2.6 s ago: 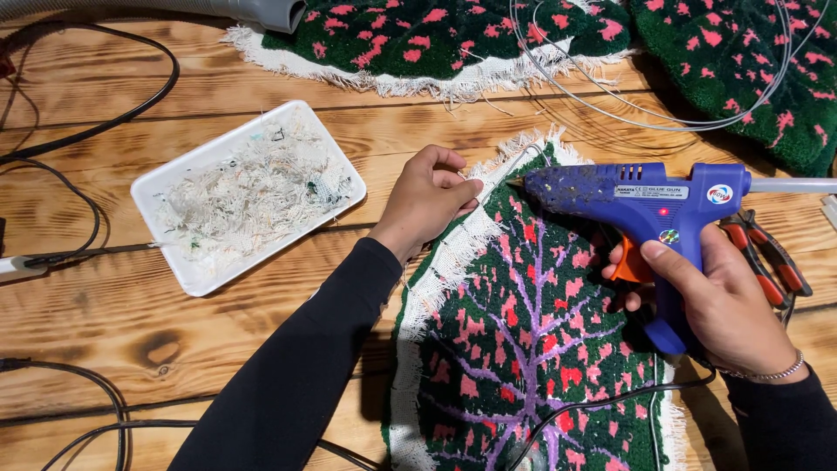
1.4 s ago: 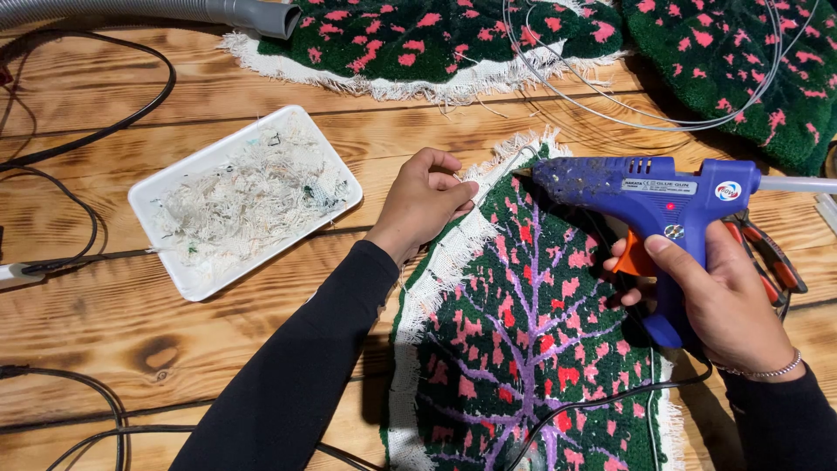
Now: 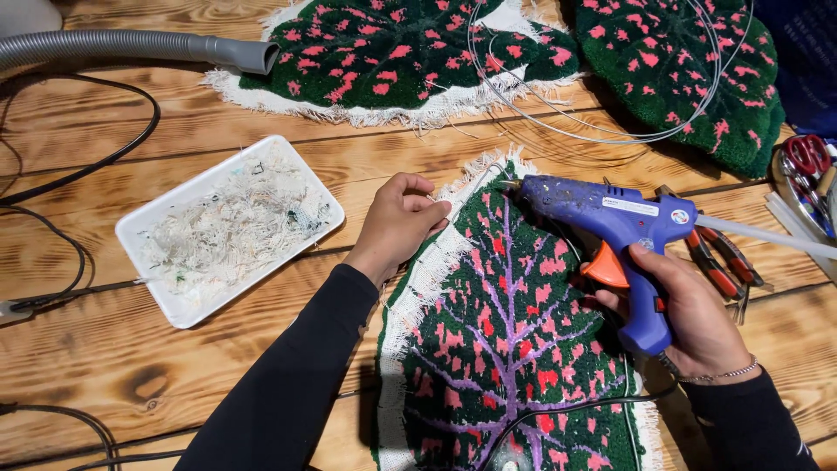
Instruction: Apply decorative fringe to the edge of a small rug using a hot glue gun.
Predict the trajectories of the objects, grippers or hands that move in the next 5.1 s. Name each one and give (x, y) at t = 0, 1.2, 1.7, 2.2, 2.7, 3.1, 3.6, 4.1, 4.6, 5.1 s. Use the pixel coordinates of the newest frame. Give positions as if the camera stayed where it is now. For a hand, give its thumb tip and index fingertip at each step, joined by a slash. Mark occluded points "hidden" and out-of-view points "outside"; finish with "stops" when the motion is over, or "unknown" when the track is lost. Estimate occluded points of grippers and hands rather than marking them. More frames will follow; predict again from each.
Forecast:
blue hot glue gun: (621, 229) (602, 258) stops
left hand: (446, 205)/(433, 192) (439, 209)/(424, 194) (436, 206)/(422, 194) (440, 207)/(438, 212) (438, 205)/(435, 211) (437, 204)/(434, 209) (436, 206)/(433, 210) (437, 205)/(434, 210) (454, 204)/(448, 204) (448, 256)/(471, 222)
right hand: (642, 249)/(615, 249) (505, 200)/(508, 189) (451, 196)/(435, 182) (484, 173)/(478, 170) (490, 175)/(484, 172) (493, 176)/(485, 172) (492, 175)/(483, 171) (496, 185)/(489, 179) stops

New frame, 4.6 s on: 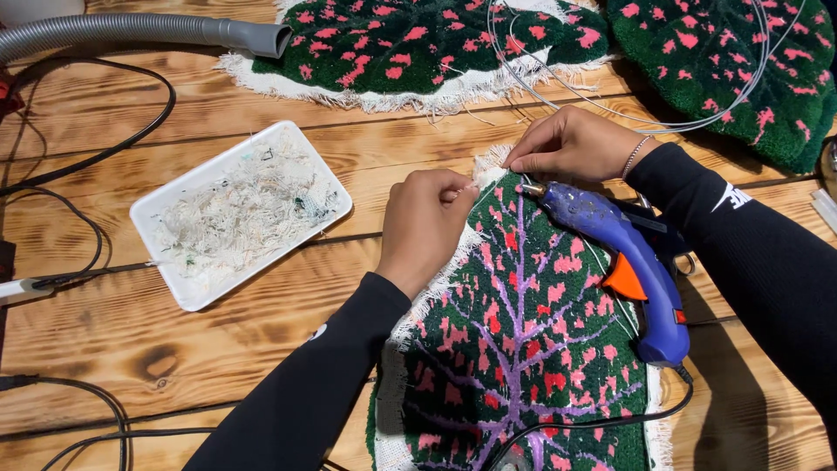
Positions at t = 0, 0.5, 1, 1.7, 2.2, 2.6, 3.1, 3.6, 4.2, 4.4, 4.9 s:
left hand: (474, 188)/(468, 189) (467, 241)/(491, 207) (512, 288)/(493, 248) (465, 229)/(460, 186) (465, 228)/(460, 183) (478, 199)/(480, 174) (473, 195)/(473, 178) (512, 244)/(484, 203) (511, 246)/(482, 212) (509, 248)/(483, 207) (507, 247)/(485, 206)
right hand: (519, 170)/(510, 167) (518, 173)/(511, 168) (508, 241)/(484, 214) (510, 254)/(479, 218) (505, 248)/(476, 213) (528, 236)/(509, 198) (510, 207)/(497, 194) (516, 219)/(501, 200) (514, 232)/(497, 199) (511, 229)/(493, 195) (526, 219)/(499, 191)

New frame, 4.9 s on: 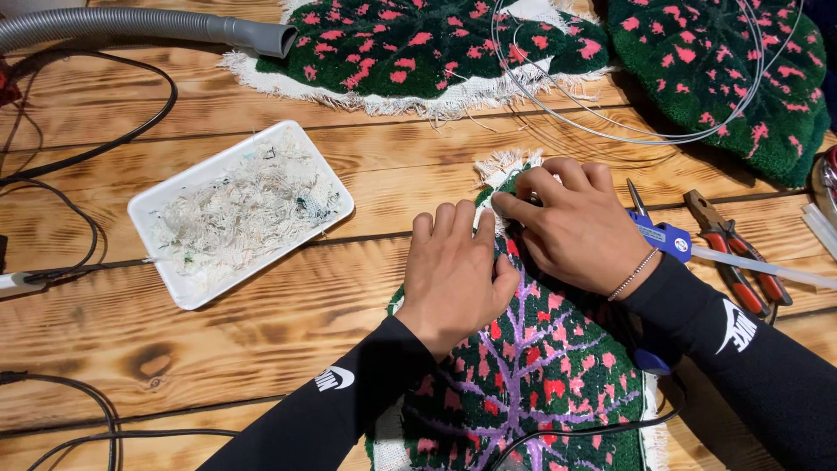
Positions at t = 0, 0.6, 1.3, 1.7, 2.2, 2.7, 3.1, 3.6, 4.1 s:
blue hot glue gun: (654, 239) (654, 239) (633, 249) (633, 241) (639, 211) (646, 194) (655, 192) (652, 190) (645, 194)
left hand: (505, 261)/(484, 218) (505, 259)/(484, 209) (511, 253)/(490, 204) (514, 257)/(495, 205) (516, 259)/(496, 207) stops
right hand: (524, 233)/(498, 203) (614, 209)/(601, 175) (651, 315)/(647, 297) (650, 297)/(644, 283) (659, 268)/(659, 247) (674, 253)/(664, 216) (678, 262)/(644, 211) (663, 235)/(647, 209) (656, 237)/(645, 211)

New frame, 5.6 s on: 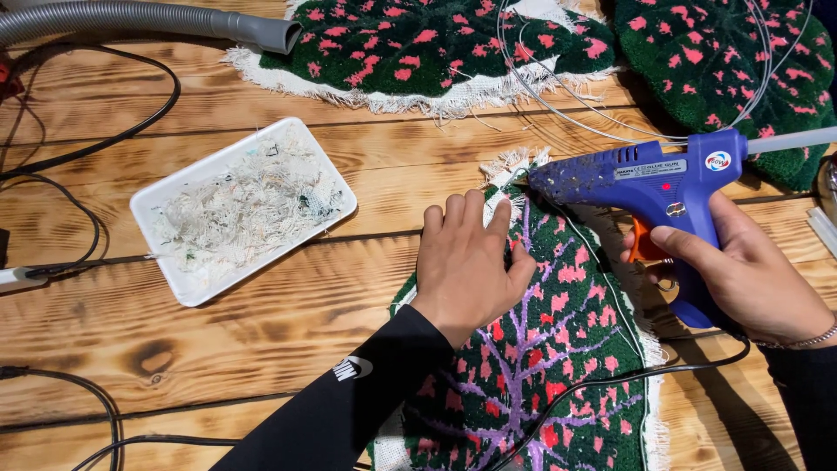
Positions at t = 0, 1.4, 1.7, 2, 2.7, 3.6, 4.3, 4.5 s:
blue hot glue gun: (654, 190) (672, 196) (687, 200) (695, 202) (696, 203) (673, 237) (688, 260) (689, 267)
fringed leaf rug with purple veins: (521, 353) (518, 346) (519, 340) (523, 343) (526, 344) (517, 350) (500, 379) (491, 379)
left hand: (519, 250)/(497, 202) (502, 171)/(492, 136) (509, 178)/(510, 130) (508, 180)/(525, 144) (519, 216)/(503, 156) (463, 183)/(467, 163) (471, 261)/(473, 248) (452, 263)/(454, 254)
right hand: (661, 234)/(657, 205) (682, 235)/(651, 205) (702, 239)/(665, 217) (711, 243)/(668, 223) (714, 245)/(670, 223) (700, 279)/(656, 259) (737, 386)/(665, 304) (735, 322)/(685, 287)

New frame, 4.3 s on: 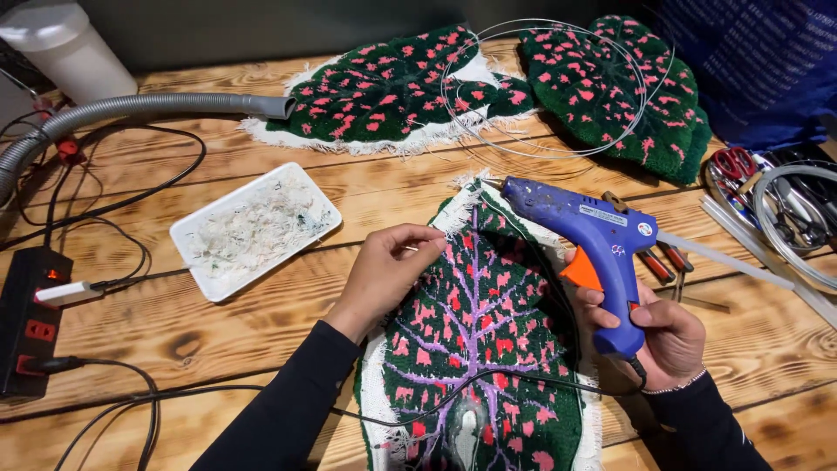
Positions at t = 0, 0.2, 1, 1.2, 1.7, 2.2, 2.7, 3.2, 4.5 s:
blue hot glue gun: (595, 233) (605, 244) (595, 250) (598, 250) (598, 255) (597, 256) (594, 259) (595, 263) (560, 248)
fringed leaf rug with purple veins: (476, 343) (470, 347) (468, 347) (467, 345) (466, 346) (467, 348) (468, 348) (467, 350) (518, 394)
left hand: (441, 248)/(443, 243) (428, 253)/(431, 251) (407, 250)/(410, 252) (412, 250)/(413, 253) (405, 242)/(399, 235) (431, 250)/(405, 218) (430, 244)/(408, 223) (439, 262)/(413, 219) (444, 414)/(453, 328)
right hand: (644, 316)/(590, 270) (643, 277)/(607, 261) (614, 279)/(582, 275) (615, 279)/(585, 276) (613, 288)/(595, 289) (609, 292)/(594, 275) (602, 296)/(594, 283) (607, 290)/(590, 287) (585, 268)/(562, 265)

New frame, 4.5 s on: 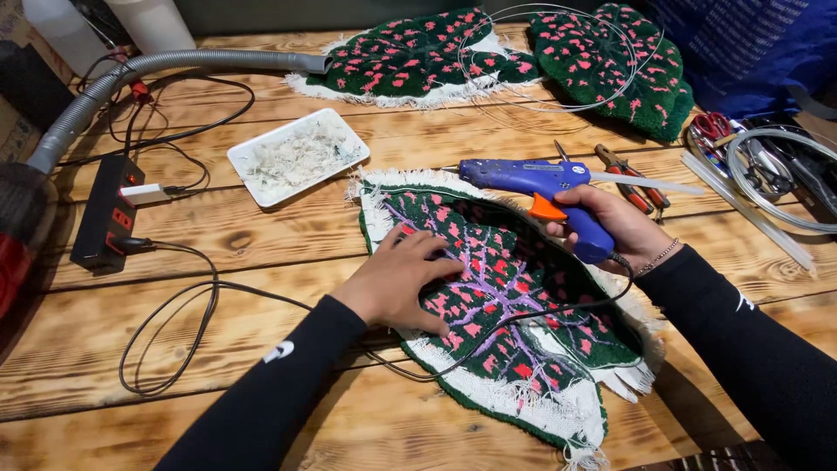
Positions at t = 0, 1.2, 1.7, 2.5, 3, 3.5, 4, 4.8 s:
blue hot glue gun: (543, 183) (522, 191) (509, 202) (507, 204) (498, 216) (490, 220) (482, 223) (477, 220)
fringed leaf rug with purple veins: (504, 301) (499, 269) (488, 266) (488, 266) (488, 266) (489, 260) stops
black glue gun power cord: (294, 302) (294, 302) (322, 321) (300, 329) (317, 349) stops
left hand: (440, 315)/(450, 246) (525, 290)/(487, 236) (556, 402)/(537, 380) (370, 403)/(379, 396) (339, 275)/(334, 278) (379, 246)/(362, 244) (372, 248)/(364, 236) (368, 246)/(368, 233)
right hand: (562, 196)/(544, 200) (543, 209)/(526, 215) (531, 223)/(519, 225) (530, 230)/(518, 236) (518, 248)/(503, 244) (507, 251)/(480, 250) (500, 252)/(477, 250) (494, 249)/(471, 250)

